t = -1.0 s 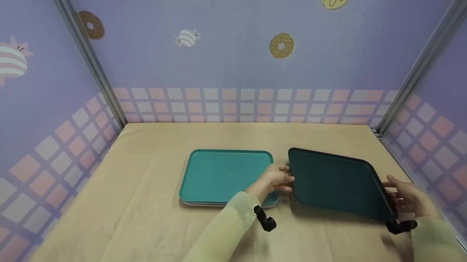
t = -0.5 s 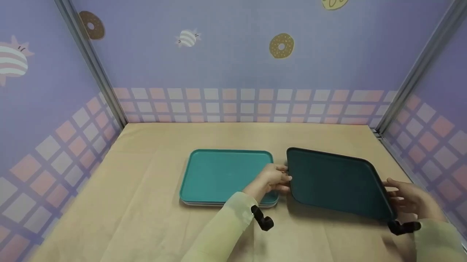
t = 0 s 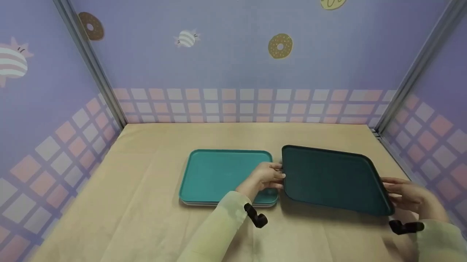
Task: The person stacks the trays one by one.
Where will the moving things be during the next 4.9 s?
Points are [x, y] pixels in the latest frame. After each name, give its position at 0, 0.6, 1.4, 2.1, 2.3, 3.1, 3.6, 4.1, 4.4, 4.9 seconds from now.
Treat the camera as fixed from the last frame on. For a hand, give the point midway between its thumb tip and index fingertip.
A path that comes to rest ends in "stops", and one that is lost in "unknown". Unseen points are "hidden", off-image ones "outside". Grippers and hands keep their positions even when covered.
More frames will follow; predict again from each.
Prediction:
dark green tray: [333, 179] [321, 171] [283, 164] [247, 162] [239, 162] [229, 169] [230, 172] stops
left hand: [282, 168] [267, 160] [231, 155] [194, 156] [187, 158] [180, 165] [181, 168] stops
right hand: [374, 180] [365, 170] [328, 160] [293, 156] [285, 156] [274, 164] [273, 168] stops

